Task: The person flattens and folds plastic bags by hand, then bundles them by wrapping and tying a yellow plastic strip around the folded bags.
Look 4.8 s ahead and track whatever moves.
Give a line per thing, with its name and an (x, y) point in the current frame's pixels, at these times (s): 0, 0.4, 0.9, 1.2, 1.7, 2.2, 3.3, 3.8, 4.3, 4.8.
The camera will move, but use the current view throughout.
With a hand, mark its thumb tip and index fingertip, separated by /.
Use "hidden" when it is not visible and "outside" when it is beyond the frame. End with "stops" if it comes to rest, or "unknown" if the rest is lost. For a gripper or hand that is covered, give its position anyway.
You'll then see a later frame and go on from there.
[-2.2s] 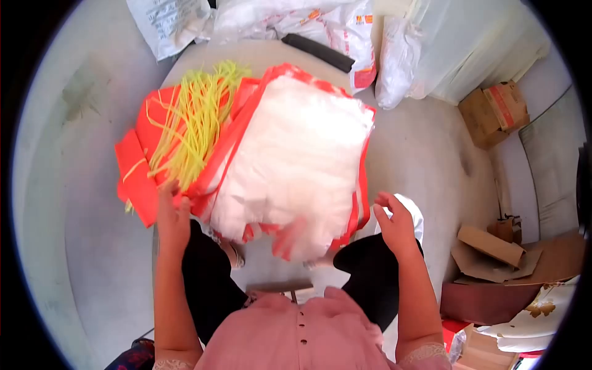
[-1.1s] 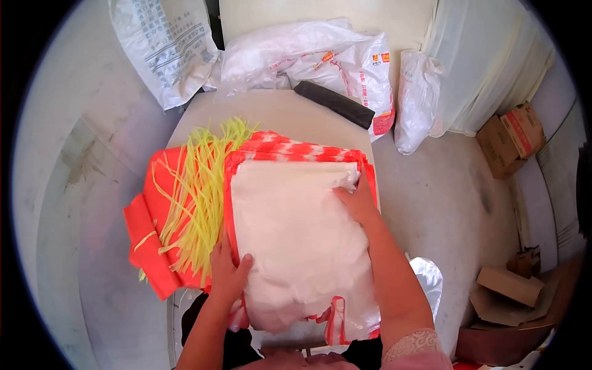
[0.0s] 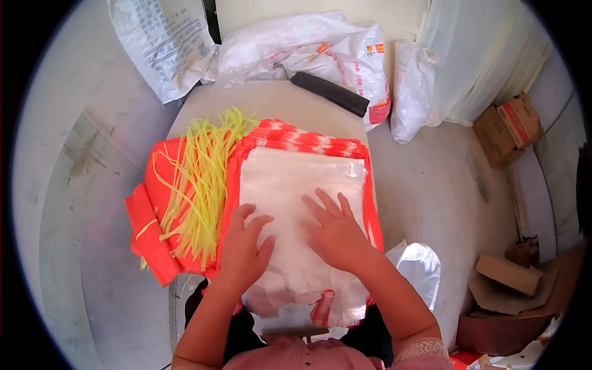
left hand: (268, 239)/(268, 217) (278, 209)/(280, 178) (289, 173)/(283, 147) (276, 169)/(269, 147) (264, 164)/(260, 145) (258, 165)/(259, 145) (244, 161)/(243, 140) (259, 222)/(255, 190) (266, 229)/(257, 196) (244, 234)/(234, 205)
right hand: (310, 241)/(304, 222) (308, 219)/(300, 196) (317, 172)/(326, 143) (301, 165)/(310, 140) (289, 161)/(299, 138) (289, 160)/(299, 139) (316, 154)/(316, 141) (341, 230)/(333, 209) (300, 181)/(297, 156) (314, 269)/(309, 258)

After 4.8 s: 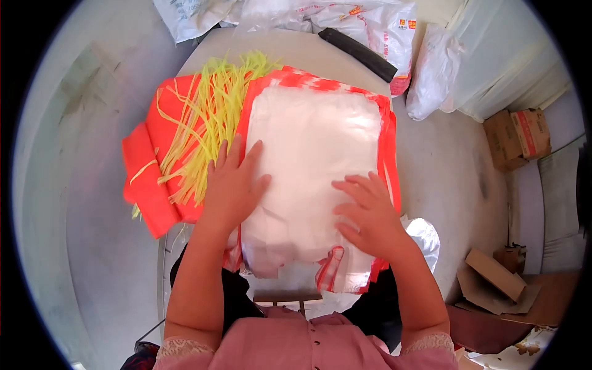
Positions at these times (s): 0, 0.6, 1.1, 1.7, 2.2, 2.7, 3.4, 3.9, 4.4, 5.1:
translucent white plastic bag: hidden (312, 176) (314, 180) (308, 191) (301, 190) (308, 188) (309, 192) (315, 200) (314, 207) (323, 191)
left hand: (264, 178)/(256, 144) (264, 188)/(262, 168) (265, 181)/(255, 153) (275, 240)/(284, 217) (256, 200)/(279, 203) (276, 217)/(282, 198) (271, 204)/(275, 193) (298, 219)/(312, 212) (298, 226)/(312, 217) (313, 215)/(312, 206)
right hand: (343, 224)/(341, 211) (349, 200)/(350, 196) (356, 189)/(351, 188) (331, 233)/(328, 216) (286, 255)/(277, 243) (328, 209)/(330, 189) (330, 211)/(332, 205) (337, 215)/(333, 206) (330, 228)/(327, 223) (381, 197)/(384, 178)

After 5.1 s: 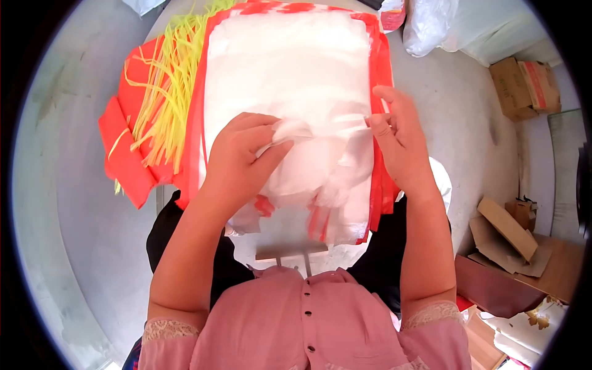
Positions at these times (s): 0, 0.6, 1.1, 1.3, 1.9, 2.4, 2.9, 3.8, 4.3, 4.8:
translucent white plastic bag: (294, 116) (305, 112) (295, 112) (290, 109) (285, 109) (282, 110) (276, 106) (284, 107) stops
left hand: (284, 147)/(283, 136) (284, 151)/(286, 138) (275, 168)/(295, 155) (276, 171)/(295, 156) (273, 182)/(289, 159) (275, 181)/(289, 164) (275, 180)/(287, 162) (277, 150)/(284, 130) (268, 161)/(284, 131) (284, 152)/(292, 124)
right hand: (374, 118)/(376, 94) (391, 149)/(369, 125) (368, 182)/(346, 171) (359, 174)/(331, 149) (317, 135)/(305, 120) (304, 133)/(284, 109) (300, 133)/(282, 108) (315, 160)/(306, 145) (316, 154)/(303, 138) (314, 146)/(307, 134)

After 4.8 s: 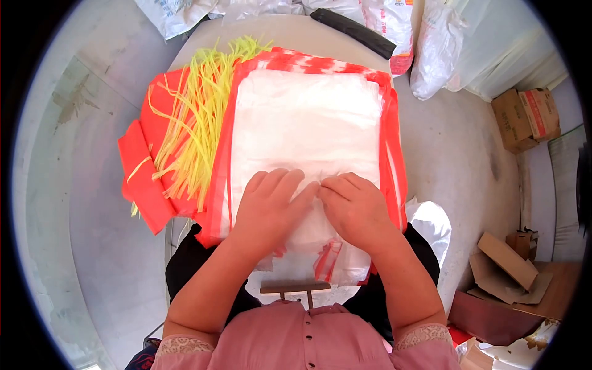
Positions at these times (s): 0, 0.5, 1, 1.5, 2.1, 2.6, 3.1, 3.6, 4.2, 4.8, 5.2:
translucent white plastic bag: (306, 164) (309, 162) (315, 160) (323, 165) (320, 167) (323, 165) (318, 165) (321, 163) (338, 191) (385, 292) (346, 329)
left hand: (302, 206)/(311, 185) (296, 206)/(303, 193) (272, 206)/(278, 199) (267, 218)/(273, 210) (280, 233)/(287, 222) (275, 230)/(285, 223) (275, 230)/(282, 222) (257, 214)/(261, 204) (234, 203)/(224, 173) (274, 319)/(283, 311) (262, 352)/(276, 338)
right hand: (328, 203)/(323, 192) (328, 214)/(325, 193) (387, 174)/(378, 148) (392, 170)/(384, 160) (398, 163)/(395, 157) (394, 134)/(392, 127) (390, 137)/(385, 126) (382, 160)/(375, 136) (431, 149)/(428, 144) (447, 158)/(418, 160) (324, 185)/(309, 149)

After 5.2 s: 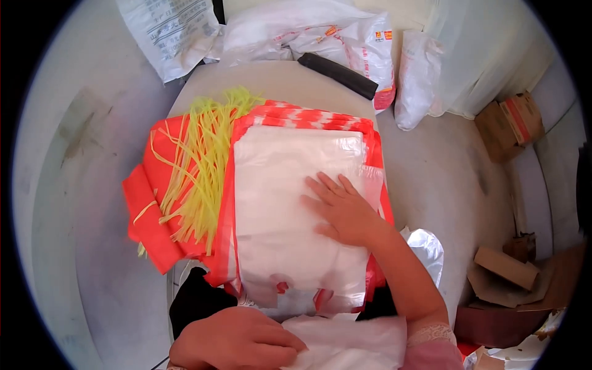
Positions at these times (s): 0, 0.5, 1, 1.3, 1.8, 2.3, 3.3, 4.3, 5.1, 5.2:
translucent white plastic bag: (344, 342) (335, 333) (349, 335) (356, 324) (313, 242) (301, 215) (315, 220) (313, 229) (309, 229) (309, 226)
left hand: (278, 366)/(289, 354) (278, 341)/(293, 336) (293, 343)/(307, 337) (281, 323)/(301, 312) (258, 229)/(262, 210) (258, 243)/(263, 231) (295, 281)/(304, 270) (295, 287)/(302, 282) (287, 275)/(292, 253) (283, 271)/(283, 245)
right hand: (318, 229)/(304, 198) (289, 196)/(270, 169) (328, 207)/(317, 187) (382, 239)/(331, 247) (366, 244)/(366, 207) (359, 186)/(360, 150) (393, 188)/(393, 179) (362, 178)/(369, 169) (329, 275)/(318, 259) (333, 266)/(323, 253)

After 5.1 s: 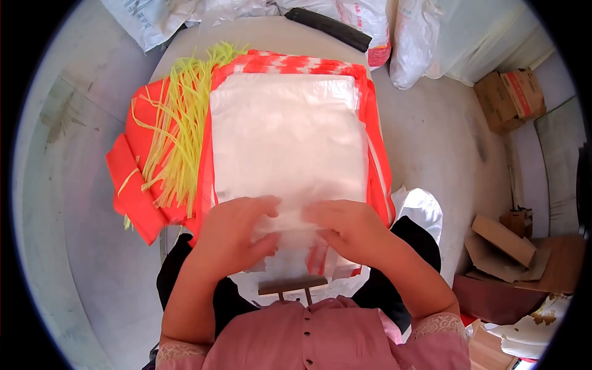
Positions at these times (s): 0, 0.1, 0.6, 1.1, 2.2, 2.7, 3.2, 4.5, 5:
translucent white plastic bag: (294, 178) (295, 175) (299, 165) (302, 165) (309, 162) (309, 159) (304, 172) (305, 184) (305, 178)
left hand: (270, 233)/(274, 206) (266, 228)/(264, 198) (250, 181)/(246, 189) (245, 174)/(240, 184) (261, 212)/(258, 168) (250, 204)/(261, 165) (244, 215)/(266, 193) (254, 218)/(270, 186) (252, 207)/(259, 188)
right hand: (319, 232)/(306, 214) (324, 221)/(312, 206) (328, 176)/(325, 171) (359, 179)/(359, 164) (363, 209)/(355, 179) (369, 200)/(355, 180) (378, 203)/(367, 190) (377, 200)/(357, 191) (374, 192)/(361, 183)

